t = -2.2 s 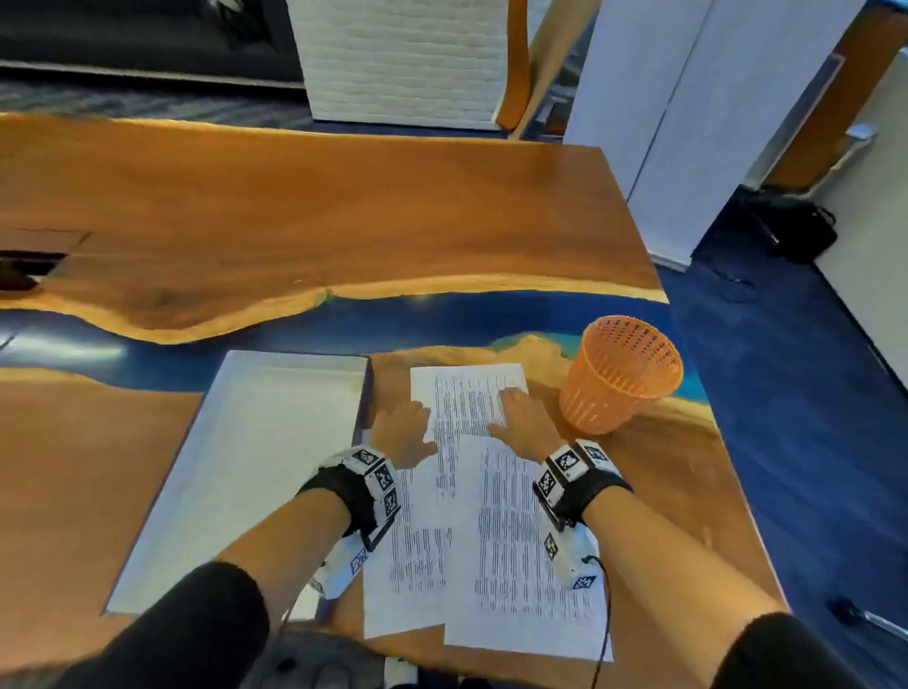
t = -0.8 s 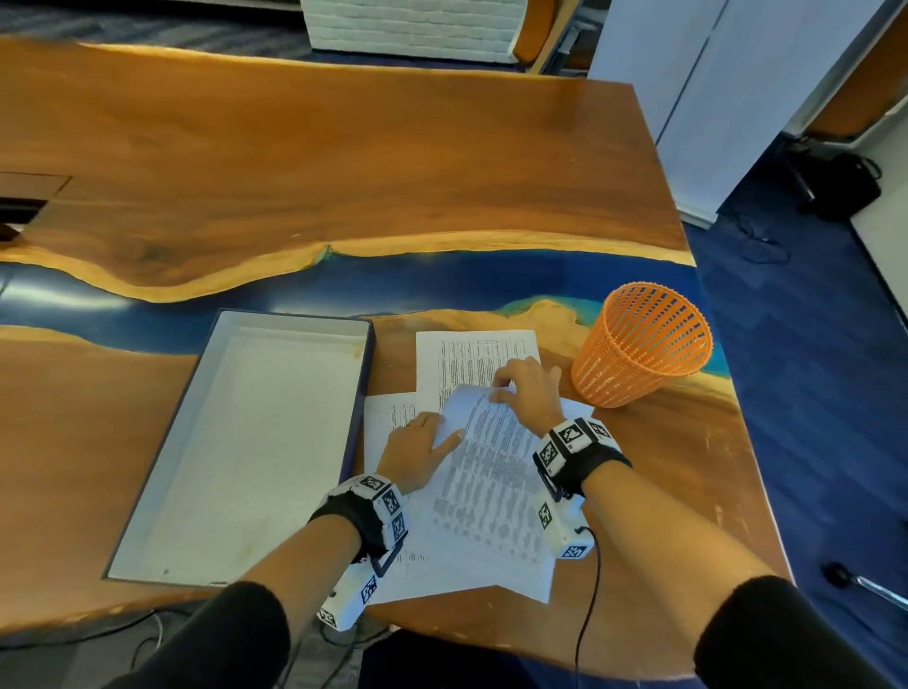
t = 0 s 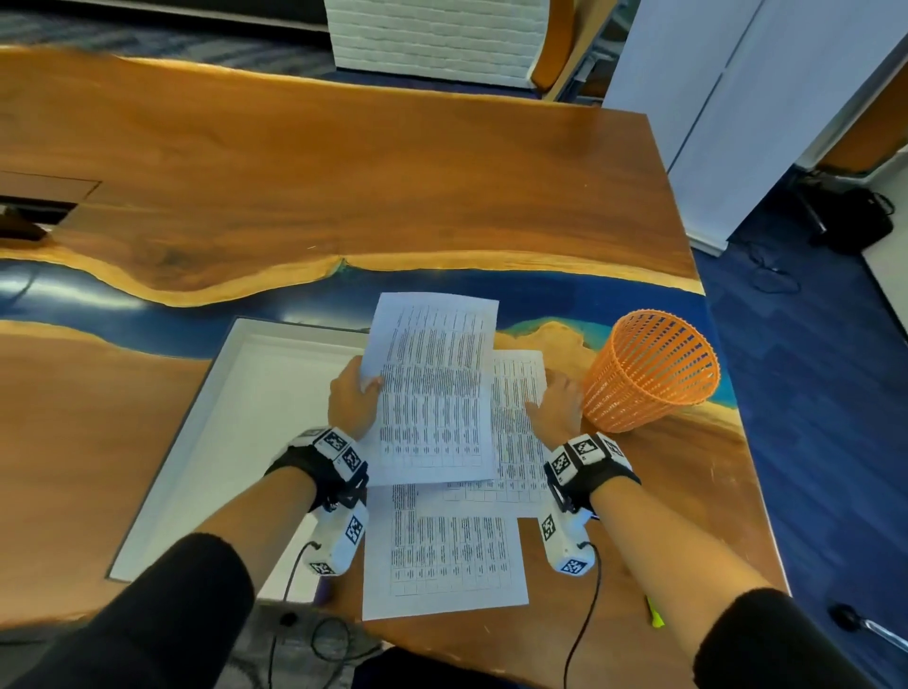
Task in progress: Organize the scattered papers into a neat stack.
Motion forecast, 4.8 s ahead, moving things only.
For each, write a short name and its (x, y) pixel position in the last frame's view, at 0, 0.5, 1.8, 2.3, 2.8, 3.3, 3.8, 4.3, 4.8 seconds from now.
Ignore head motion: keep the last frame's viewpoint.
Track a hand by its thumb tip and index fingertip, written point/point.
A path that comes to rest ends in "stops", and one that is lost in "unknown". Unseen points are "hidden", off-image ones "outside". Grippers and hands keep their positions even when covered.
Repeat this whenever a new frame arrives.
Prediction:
printed paper sheet: (431, 386) (424, 380) (422, 384) (408, 377) (371, 340) hidden hidden hidden hidden
printed paper sheet: (508, 430) (499, 400) (521, 279) (548, 242) (455, 327) (445, 369) (458, 337) (464, 336) (439, 357)
left hand: (382, 374)/(374, 364) (375, 368)/(368, 358) (373, 372)/(364, 366) (355, 372)/(342, 365) (398, 339)/(380, 349) (370, 330)/(404, 348) (396, 349)/(392, 327) (414, 363)/(394, 328) (388, 364)/(385, 339)
right hand: (527, 403)/(554, 378) (506, 434)/(554, 407) (588, 310)/(583, 304) (609, 283)/(600, 284) (524, 327)/(523, 327) (507, 364)/(530, 337) (505, 361)/(524, 336) (513, 369)/(515, 348) (498, 384)/(497, 373)

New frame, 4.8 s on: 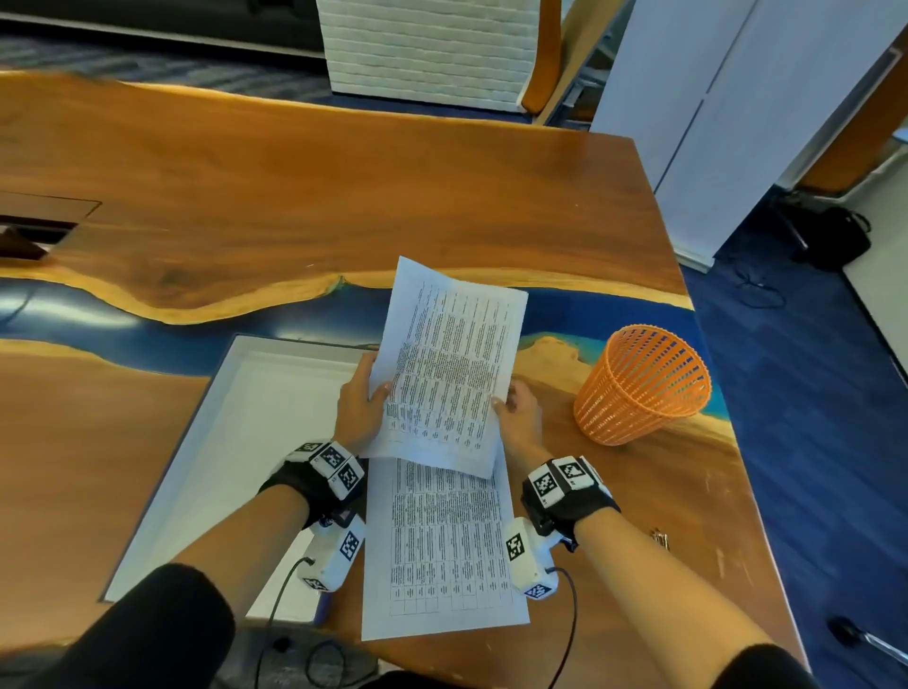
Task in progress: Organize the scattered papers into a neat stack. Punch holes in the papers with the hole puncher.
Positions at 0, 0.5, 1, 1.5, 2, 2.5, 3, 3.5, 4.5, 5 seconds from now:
printed paper sheet: (448, 369) (406, 374) (411, 373) (408, 372) (414, 377) hidden hidden hidden hidden hidden
printed paper sheet: (444, 528) (444, 528) (444, 528) (434, 522) (510, 363) (463, 373) (470, 379) (478, 344) (504, 379) (497, 470)
left hand: (389, 379)/(385, 355) (362, 390)/(356, 370) (368, 387)/(361, 368) (364, 385)/(355, 366) (375, 389)/(364, 372) (421, 397)/(417, 397) (422, 368)/(420, 353) (434, 351)/(422, 329) (447, 389)/(438, 367) (451, 476)/(453, 451)
right hand: (496, 398)/(495, 387) (459, 490)/(511, 463) (458, 490)/(513, 460) (471, 495)/(511, 465) (556, 326)/(552, 323) (514, 340)/(517, 338) (521, 353)/(546, 331) (516, 356)/(530, 340) (543, 385)/(546, 366) (597, 490)/(596, 486)

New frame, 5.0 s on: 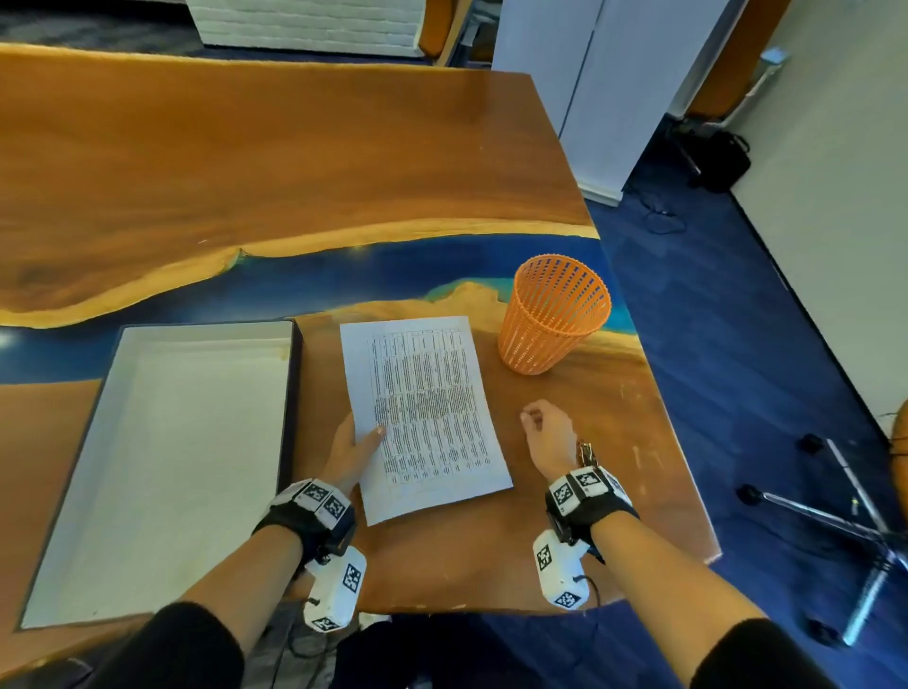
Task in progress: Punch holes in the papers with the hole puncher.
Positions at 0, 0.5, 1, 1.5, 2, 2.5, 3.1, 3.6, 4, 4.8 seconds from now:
printed paper sheet: (421, 412) (434, 416) (384, 363) (355, 301) (378, 312) (369, 310) stops
green-handled hole puncher: (587, 456) (590, 474) (505, 422) (389, 471) (387, 475) (396, 475) (386, 472) stops
left hand: (385, 429)/(384, 406) (398, 432)/(393, 410) (351, 384)/(343, 363) (322, 332)/(315, 315) (345, 339)/(336, 318) (334, 333)/(324, 315) stops
right hand: (524, 415)/(523, 412) (573, 489)/(611, 487) (493, 429)/(507, 430) (381, 473)/(377, 481) (377, 473)/(376, 485) (371, 479)/(385, 481) (376, 486)/(372, 485) (379, 482)/(371, 484) stops

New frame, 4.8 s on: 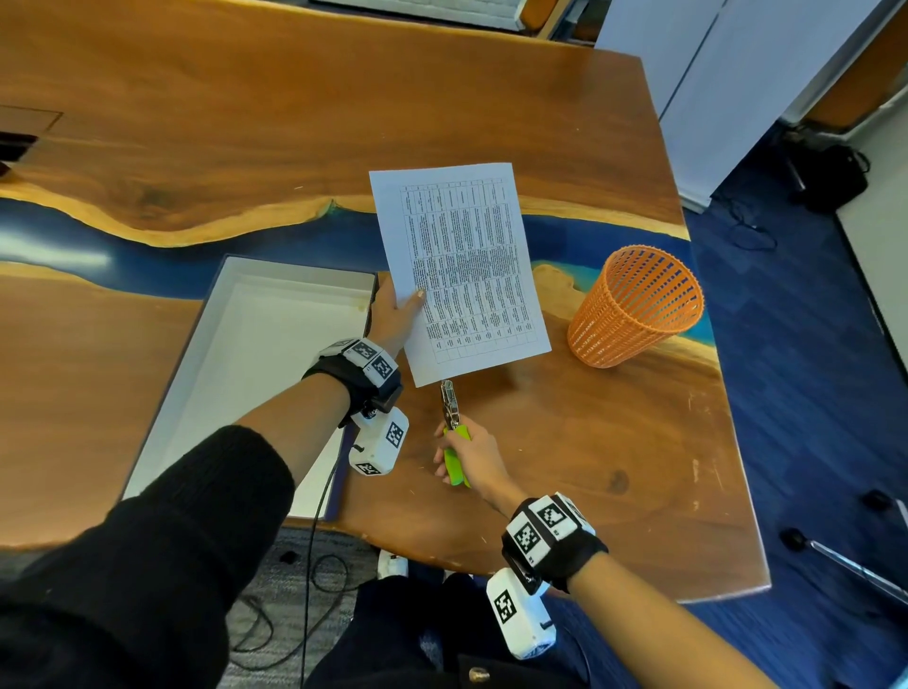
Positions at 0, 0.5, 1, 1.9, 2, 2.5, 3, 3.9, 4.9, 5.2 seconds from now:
printed paper sheet: (460, 270) (468, 278) (474, 281) (485, 282) (485, 283) (481, 275) (481, 277) (477, 275) (470, 264) (464, 280)
green-handled hole puncher: (454, 428) (455, 426) (455, 424) (462, 423) (461, 423) (466, 427) (467, 425) (472, 426) (478, 443) (485, 425)
left hand: (423, 290)/(414, 272) (431, 294)/(425, 275) (437, 301)/(432, 282) (449, 301)/(444, 287) (449, 301)/(443, 285) (447, 302)/(440, 285) (446, 302)/(441, 283) (442, 303)/(439, 288) (438, 294)/(432, 281) (437, 301)/(434, 286)
right hand: (444, 441)/(439, 440) (445, 433)/(440, 437) (445, 438)/(445, 442) (451, 441)/(448, 441) (450, 443)/(446, 440) (458, 436)/(468, 404) (463, 433)/(461, 379) (465, 434)/(466, 381) (470, 443)/(480, 422) (475, 435)/(474, 436)

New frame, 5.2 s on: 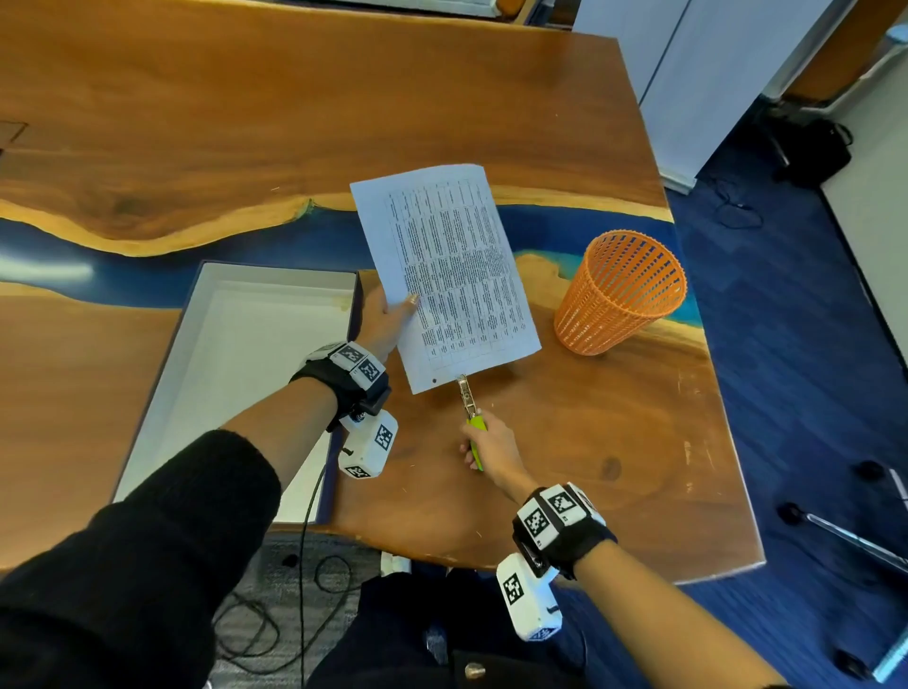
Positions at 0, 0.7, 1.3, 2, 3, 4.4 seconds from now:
green-handled hole puncher: (474, 419) (472, 418) (477, 418) (475, 417) (480, 411) (498, 422)
left hand: (418, 298)/(415, 281) (419, 295)/(415, 279) (416, 305)/(414, 289) (417, 306)/(415, 290) (414, 307)/(410, 290) (400, 299)/(395, 287)
right hand: (464, 430)/(463, 431) (461, 429)/(461, 430) (467, 428)/(470, 433) (465, 431)/(469, 435) (475, 422)/(473, 367) (486, 426)/(486, 429)

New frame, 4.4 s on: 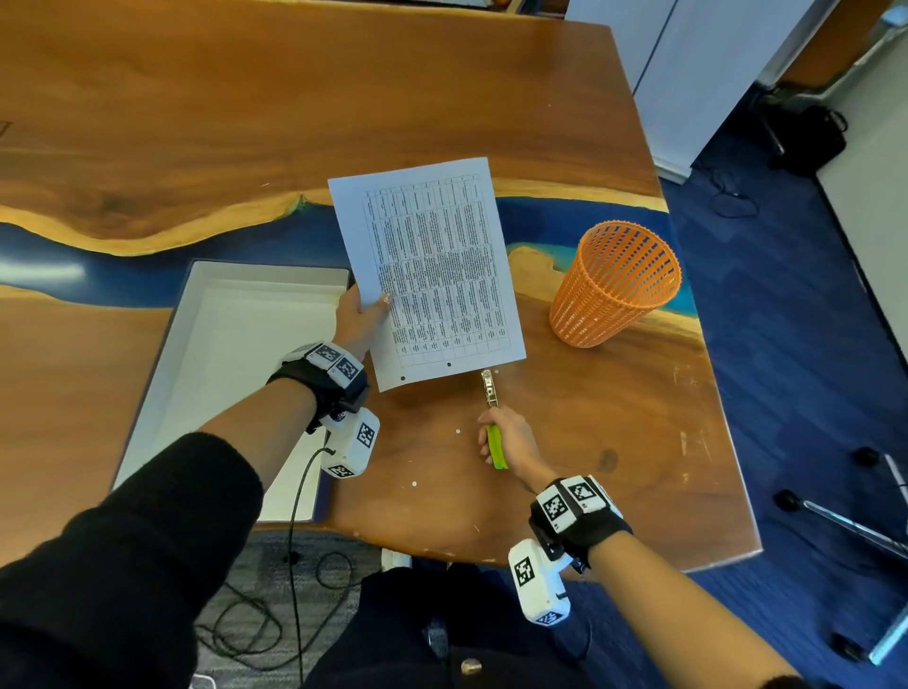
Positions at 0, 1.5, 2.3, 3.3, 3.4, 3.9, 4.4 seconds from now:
printed paper sheet: (428, 270) (438, 278) (441, 287) (440, 282) (442, 285) (449, 291) (452, 289)
green-handled hole puncher: (494, 416) (499, 411) (499, 412) (493, 409) (492, 408) (503, 423) (508, 404)
left hand: (392, 294)/(388, 282) (401, 301)/(396, 285) (404, 305)/(398, 290) (399, 293)/(397, 284) (400, 293)/(399, 285) (406, 302)/(403, 290) (410, 299)/(408, 290)
right hand: (482, 420)/(481, 423) (489, 416)/(494, 419) (491, 419)/(494, 424) (488, 418)/(491, 377) (489, 419)/(497, 393) (495, 421)/(482, 396) (506, 430)/(490, 386)

